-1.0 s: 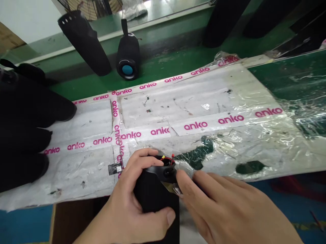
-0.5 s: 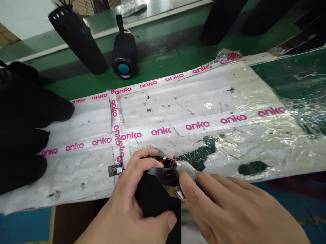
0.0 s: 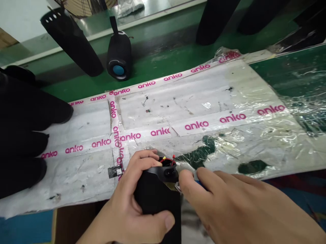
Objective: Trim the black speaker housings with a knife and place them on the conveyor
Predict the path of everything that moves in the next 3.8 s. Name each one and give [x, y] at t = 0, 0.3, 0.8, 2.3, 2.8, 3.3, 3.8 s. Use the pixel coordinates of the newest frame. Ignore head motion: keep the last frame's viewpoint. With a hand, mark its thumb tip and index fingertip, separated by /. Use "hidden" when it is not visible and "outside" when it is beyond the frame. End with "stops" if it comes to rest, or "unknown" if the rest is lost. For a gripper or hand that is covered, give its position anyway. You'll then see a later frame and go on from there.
black speaker housing: [159, 201] [160, 199] [160, 219] [137, 220] [149, 218] [150, 212] [156, 220]
blue-handled utility knife: [179, 187] [181, 181] [187, 183] [173, 198] [181, 199] [180, 196] [181, 188]
left hand: [173, 219]/[165, 166] [172, 215]/[168, 164] [172, 205]/[163, 166] [148, 231]/[134, 169] [162, 221]/[160, 163] [167, 221]/[172, 175] [172, 205]/[177, 173]
right hand: [208, 197]/[183, 181] [207, 191]/[192, 187] [201, 178]/[199, 186] [181, 194]/[169, 184] [199, 193]/[180, 185] [207, 199]/[184, 188] [212, 206]/[191, 195]

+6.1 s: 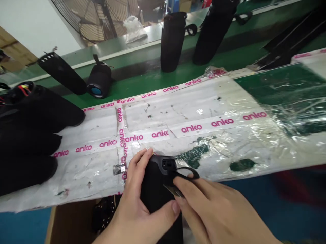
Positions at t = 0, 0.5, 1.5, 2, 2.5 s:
black speaker housing: [160, 197] [162, 194] [161, 189] [165, 191] [157, 195]
blue-handled utility knife: [185, 188] [178, 184] [178, 182] [180, 175] [188, 184]
left hand: [170, 196]/[149, 151] [169, 198]/[152, 150] [162, 204]/[150, 153] [166, 195]/[155, 149] [163, 193]/[140, 152]

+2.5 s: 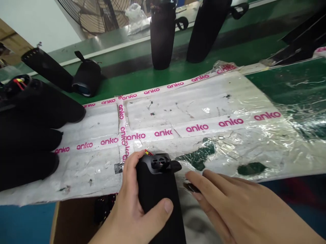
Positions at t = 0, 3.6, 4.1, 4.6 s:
black speaker housing: hidden [161, 186] [171, 193] [169, 199]
blue-handled utility knife: [193, 188] hidden [207, 193] [204, 196]
left hand: [165, 196]/[141, 152] [156, 172]/[135, 141] [172, 178]/[162, 139] [166, 160]/[171, 156]

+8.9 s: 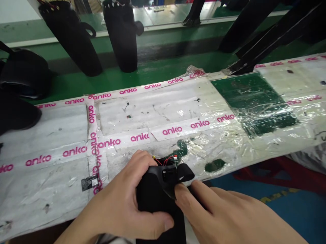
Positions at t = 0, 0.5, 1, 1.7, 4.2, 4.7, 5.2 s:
black speaker housing: [159, 207] [158, 204] [159, 202] [159, 214] [129, 194] [133, 190] [147, 195]
blue-handled utility knife: hidden hidden [188, 191] [180, 192] hidden hidden hidden
left hand: [165, 219]/[157, 183] [163, 218]/[155, 182] [166, 218]/[156, 180] [170, 211]/[158, 178] [150, 209]/[127, 183] [149, 199]/[130, 176] [148, 191]/[131, 163]

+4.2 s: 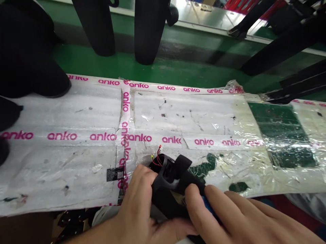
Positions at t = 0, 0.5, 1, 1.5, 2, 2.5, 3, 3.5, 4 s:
black speaker housing: [171, 200] [174, 196] [197, 207] [218, 197] [190, 224] [193, 219] [195, 214] [199, 210] [190, 219]
blue-handled utility knife: hidden hidden hidden [254, 189] [240, 198] [222, 208] [218, 205] [208, 199] [297, 224]
left hand: [199, 224]/[168, 187] [196, 212]/[170, 180] [199, 204]/[169, 166] [216, 190]/[194, 158] [190, 225]/[206, 189] [188, 219]/[217, 184] [186, 218]/[216, 184] [190, 213]/[214, 182] [188, 204]/[197, 175]

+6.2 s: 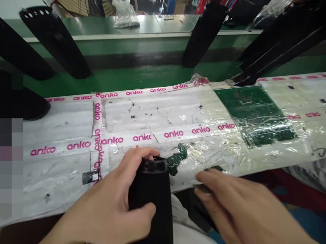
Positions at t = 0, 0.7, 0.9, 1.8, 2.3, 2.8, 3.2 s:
black speaker housing: [152, 205] [154, 198] [154, 195] [157, 197] [158, 198] [159, 195] [158, 194]
blue-handled utility knife: [204, 189] [176, 183] [176, 183] [212, 177] [178, 182] stops
left hand: [150, 205]/[157, 155] [164, 217]/[160, 168] [164, 222]/[160, 170] [170, 210]/[160, 177] [172, 211]/[165, 177] [175, 211]/[167, 175] [173, 214]/[166, 176]
right hand: [214, 187]/[201, 185] [186, 178]/[173, 172] [185, 180]/[173, 173] [218, 177]/[204, 170] [191, 178]/[178, 172] [194, 180]/[178, 172] [196, 181]/[177, 172]

